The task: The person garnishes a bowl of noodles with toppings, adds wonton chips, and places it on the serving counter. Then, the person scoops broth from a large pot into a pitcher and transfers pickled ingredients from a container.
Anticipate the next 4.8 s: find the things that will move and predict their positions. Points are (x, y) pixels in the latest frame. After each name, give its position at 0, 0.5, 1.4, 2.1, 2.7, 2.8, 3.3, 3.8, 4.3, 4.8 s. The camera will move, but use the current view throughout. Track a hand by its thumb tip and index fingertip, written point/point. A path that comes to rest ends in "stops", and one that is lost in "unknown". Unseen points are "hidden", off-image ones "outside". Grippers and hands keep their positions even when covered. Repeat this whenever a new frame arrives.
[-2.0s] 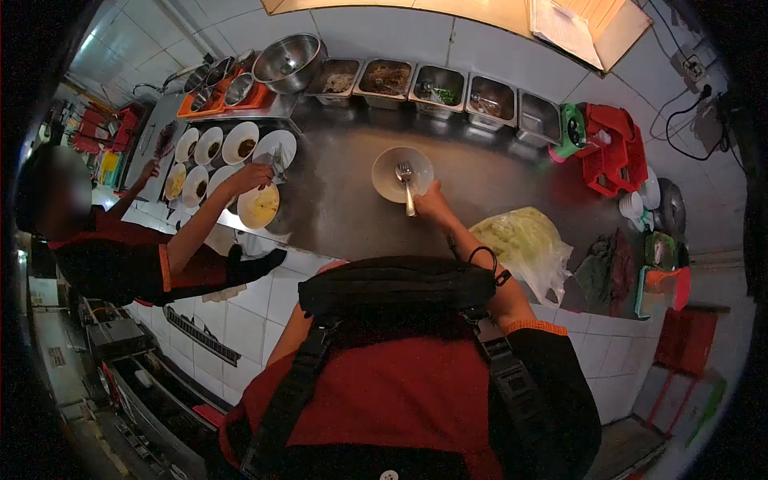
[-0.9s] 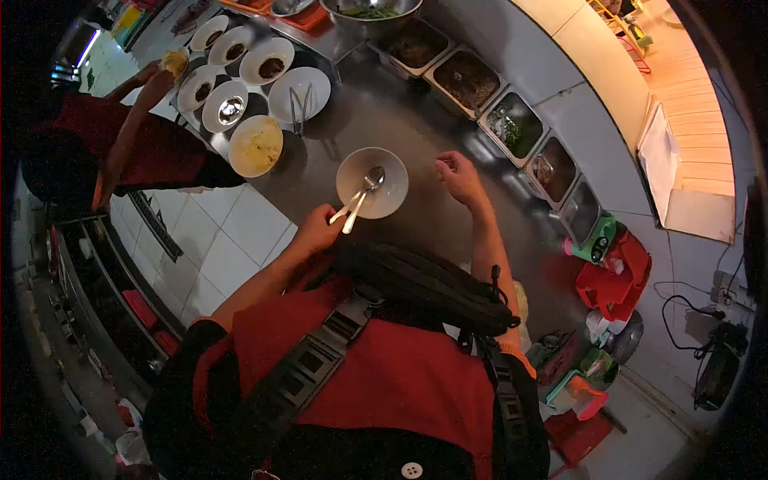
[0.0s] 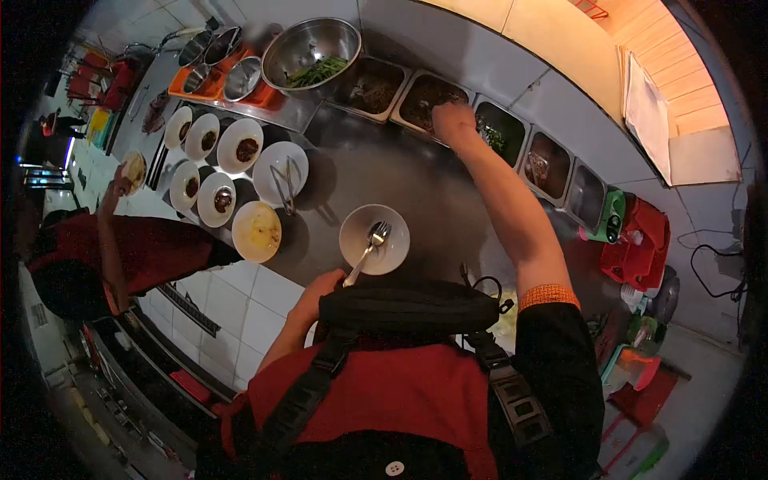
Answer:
metal meat-topping spoon: hidden (434, 104) (433, 114) (435, 122) (429, 117) (432, 115) (449, 120) (462, 124) (466, 122) (472, 126)
left hand: (350, 287)/(342, 280) (351, 253)/(356, 262) (335, 251)/(354, 253) (327, 272)/(347, 272) (315, 275)/(335, 276) (316, 273)/(336, 274) (330, 261)/(350, 265) (341, 270)/(358, 269) (337, 266)/(358, 258) (354, 266)/(358, 271)
right hand: (440, 118)/(444, 113) (451, 115)/(447, 113) (446, 115)/(439, 119) (445, 118)/(446, 115) (443, 120)/(436, 125) (446, 118)/(437, 122) (462, 128)/(451, 128) (469, 134)/(460, 132) (472, 134)/(462, 127) (484, 143)/(472, 136)

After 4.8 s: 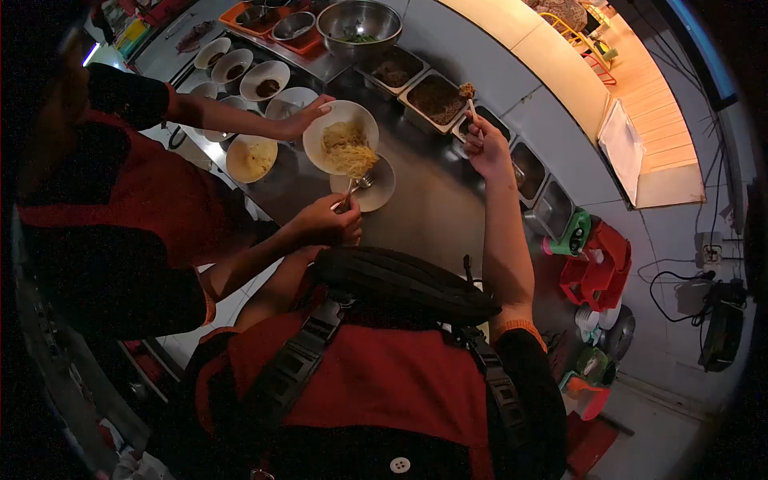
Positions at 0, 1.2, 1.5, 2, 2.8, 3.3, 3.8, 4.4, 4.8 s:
metal meat-topping spoon: (470, 103) (393, 176) (378, 182) (387, 167) hidden hidden hidden hidden hidden
metal scallion spoon: hidden hidden hidden hidden (480, 130) (479, 139) (479, 146) (452, 139) (402, 171)
left hand: (339, 193)/(342, 196) (342, 225)/(362, 213) (305, 206)/(332, 201) (315, 195)/(339, 200) (355, 181)/(360, 186) (367, 178)/(369, 185) (365, 180)/(367, 186) (361, 177)/(369, 185) (346, 187)/(355, 194)
right hand: (477, 117)/(468, 112) (404, 188)/(396, 186) (393, 198)/(389, 182) (399, 183)/(396, 170) (481, 124)/(487, 125) (490, 139)/(491, 136) (487, 141)/(485, 145) (463, 145)/(458, 146) (413, 183)/(412, 172)

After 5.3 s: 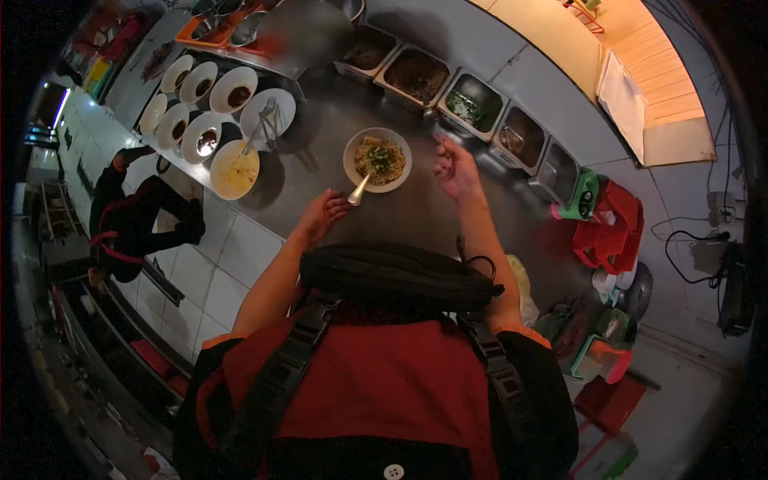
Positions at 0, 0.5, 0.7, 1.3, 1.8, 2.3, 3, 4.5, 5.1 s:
metal scallion spoon: (434, 127) (459, 114) (467, 110) (467, 110) (467, 110) (467, 110) (467, 110) (467, 110) hidden
left hand: (329, 186)/(342, 190) (330, 182)/(343, 192) (330, 180)/(343, 192) (326, 179)/(343, 192) (326, 178)/(344, 191) (326, 178)/(343, 192) (326, 179)/(345, 190) (287, 272)/(299, 276) (291, 325)/(290, 331)
right hand: (447, 140)/(440, 133) (519, 115)/(524, 118) (512, 142)/(519, 143) (528, 147)/(529, 145) (525, 155)/(521, 153) (516, 152)/(509, 146) (528, 139)/(522, 133) (514, 150)/(518, 147) (376, 321)/(371, 321)

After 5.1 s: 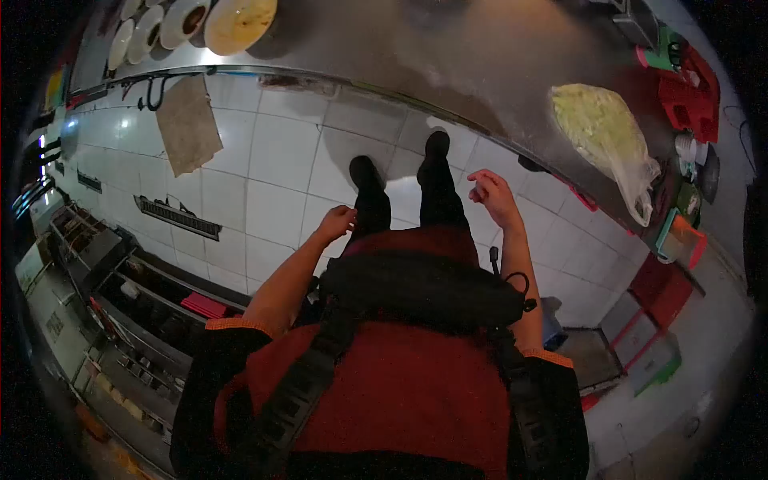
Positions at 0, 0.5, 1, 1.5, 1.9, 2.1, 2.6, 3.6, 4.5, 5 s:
clear plastic tub of wonton chips: hidden hidden (474, 126) (481, 148) stops
left hand: (356, 206)/(356, 215) (386, 279)/(377, 258) (402, 271)/(393, 256) (456, 170)/(444, 164) (462, 159)/(454, 159) (461, 161)/(455, 161) (462, 160)/(455, 160) (464, 163)/(459, 163) (460, 166)/(455, 165) (462, 158)/(458, 158)
right hand: (476, 174)/(468, 175) (489, 130)/(477, 129) (492, 122)/(483, 121) (478, 173)/(478, 175) (488, 158)/(496, 161) (490, 144)/(502, 143) (496, 143)/(502, 136) (500, 167)/(500, 171) (470, 142)/(475, 141) (496, 170)/(495, 172)

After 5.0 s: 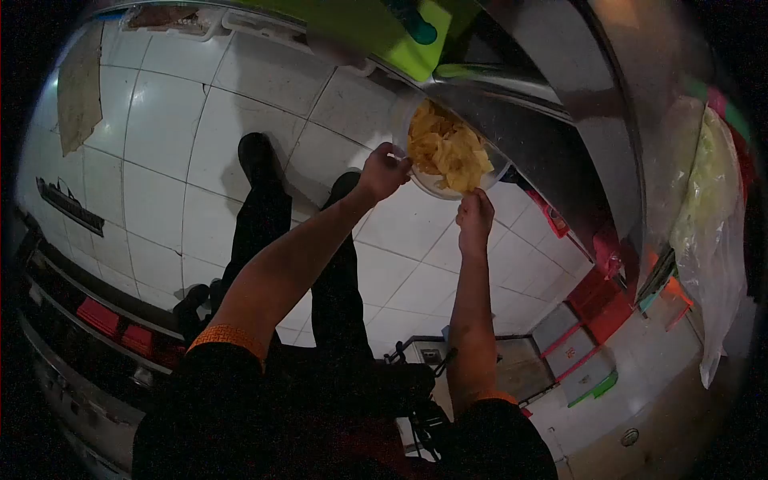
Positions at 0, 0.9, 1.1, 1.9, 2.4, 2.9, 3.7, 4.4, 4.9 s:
yellow wonton chip: (462, 162) (393, 356) hidden hidden hidden hidden hidden hidden hidden
left hand: (411, 157)/(402, 155) outside unknown
right hand: (468, 189)/(467, 193) (468, 444)/(520, 390) unknown

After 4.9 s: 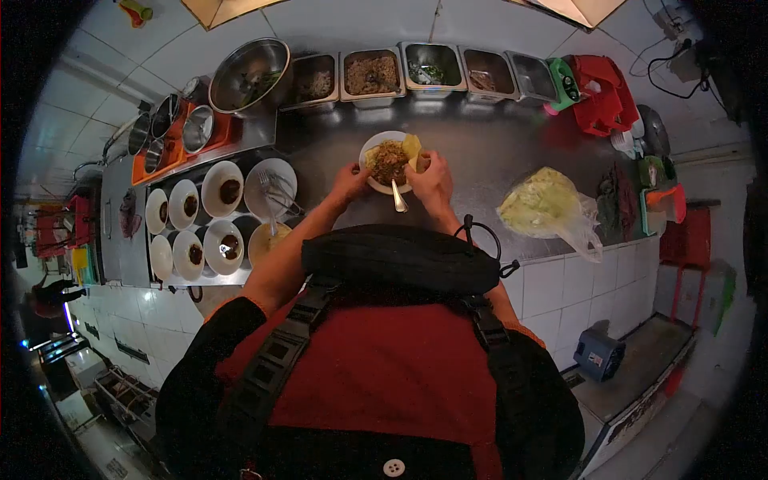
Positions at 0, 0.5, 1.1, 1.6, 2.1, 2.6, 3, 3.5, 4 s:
white serving bowl: (390, 162) (390, 163) (391, 162) (391, 162) (391, 105) outside outside stops
metal fork and spoon set: (397, 193) (397, 193) (397, 193) (397, 193) (391, 142) outside outside outside hidden
yellow wonton chip: (412, 150) (413, 151) (410, 149) (414, 150) (417, 90) outside outside stops
left hand: (371, 164)/(366, 165) (370, 166)/(366, 166) (371, 164)/(366, 164) (372, 167)/(371, 169) (361, 107)/(365, 117) outside outside outside (257, 32)/(248, 18)
right hand: (409, 165)/(426, 154) (410, 166)/(423, 156) (413, 161)/(421, 155) (407, 168)/(436, 155) (466, 220)/(472, 218) (461, 232)/(467, 229) (449, 246)/(452, 242) (454, 255)/(458, 251) (422, 343)/(425, 340)

